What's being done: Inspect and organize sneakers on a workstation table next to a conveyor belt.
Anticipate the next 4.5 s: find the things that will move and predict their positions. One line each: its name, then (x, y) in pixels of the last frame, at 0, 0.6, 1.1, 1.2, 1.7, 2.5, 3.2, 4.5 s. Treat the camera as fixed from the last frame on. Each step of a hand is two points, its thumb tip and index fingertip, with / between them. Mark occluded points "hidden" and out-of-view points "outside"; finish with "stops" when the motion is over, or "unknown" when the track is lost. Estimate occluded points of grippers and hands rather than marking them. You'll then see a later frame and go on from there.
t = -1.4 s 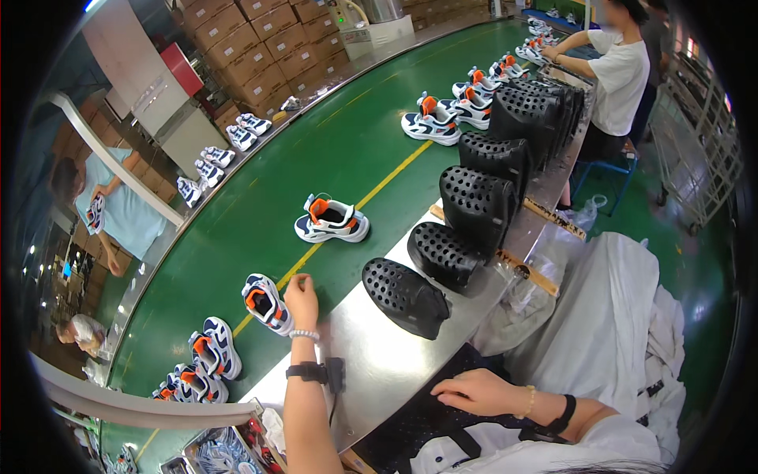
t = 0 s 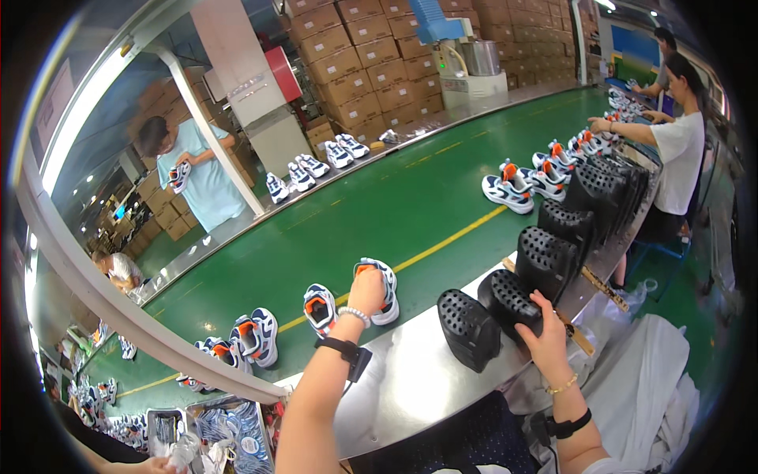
white and navy sneaker with orange lining: (378, 290) (379, 287) (375, 297) (369, 297) (367, 301) (342, 313) (337, 310) (337, 324)
black perforated shoe insert: (509, 299) (514, 297) (515, 293) (524, 284) (402, 280) (348, 303) hidden hidden
left hand: (378, 281)/(379, 282) (373, 279)/(367, 276) (366, 297)/(366, 299) (369, 315)/(365, 313) (373, 300)/(374, 297) (357, 334)/(350, 321) (356, 337)/(346, 330) outside
right hand: (520, 328)/(536, 296) (522, 333)/(537, 300) (520, 325)/(535, 289) (525, 317)/(542, 283) (403, 307)/(418, 280) (345, 310)/(352, 308) (343, 320)/(349, 310) outside

